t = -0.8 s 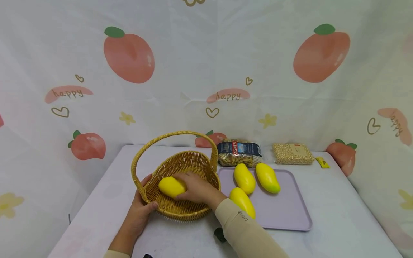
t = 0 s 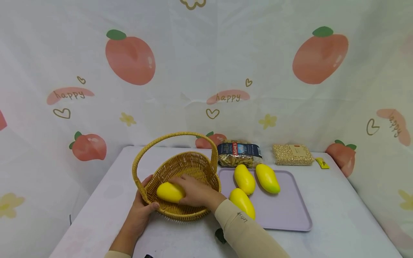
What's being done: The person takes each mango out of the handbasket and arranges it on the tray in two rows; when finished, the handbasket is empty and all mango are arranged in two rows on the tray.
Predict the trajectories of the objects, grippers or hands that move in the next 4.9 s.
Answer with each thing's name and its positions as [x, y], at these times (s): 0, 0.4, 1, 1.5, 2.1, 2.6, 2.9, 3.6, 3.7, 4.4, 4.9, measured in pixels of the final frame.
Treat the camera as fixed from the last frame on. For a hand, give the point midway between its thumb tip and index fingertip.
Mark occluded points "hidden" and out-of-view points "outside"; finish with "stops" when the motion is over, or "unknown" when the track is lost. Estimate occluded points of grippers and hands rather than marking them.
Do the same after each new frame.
yellow mango: [171, 192] [174, 187] [179, 183] [196, 193] [223, 200] [254, 196] [267, 195] [271, 205] stops
right hand: [170, 193] [174, 188] [179, 183] [196, 194] [223, 203] [255, 197] [267, 195] [271, 206] stops

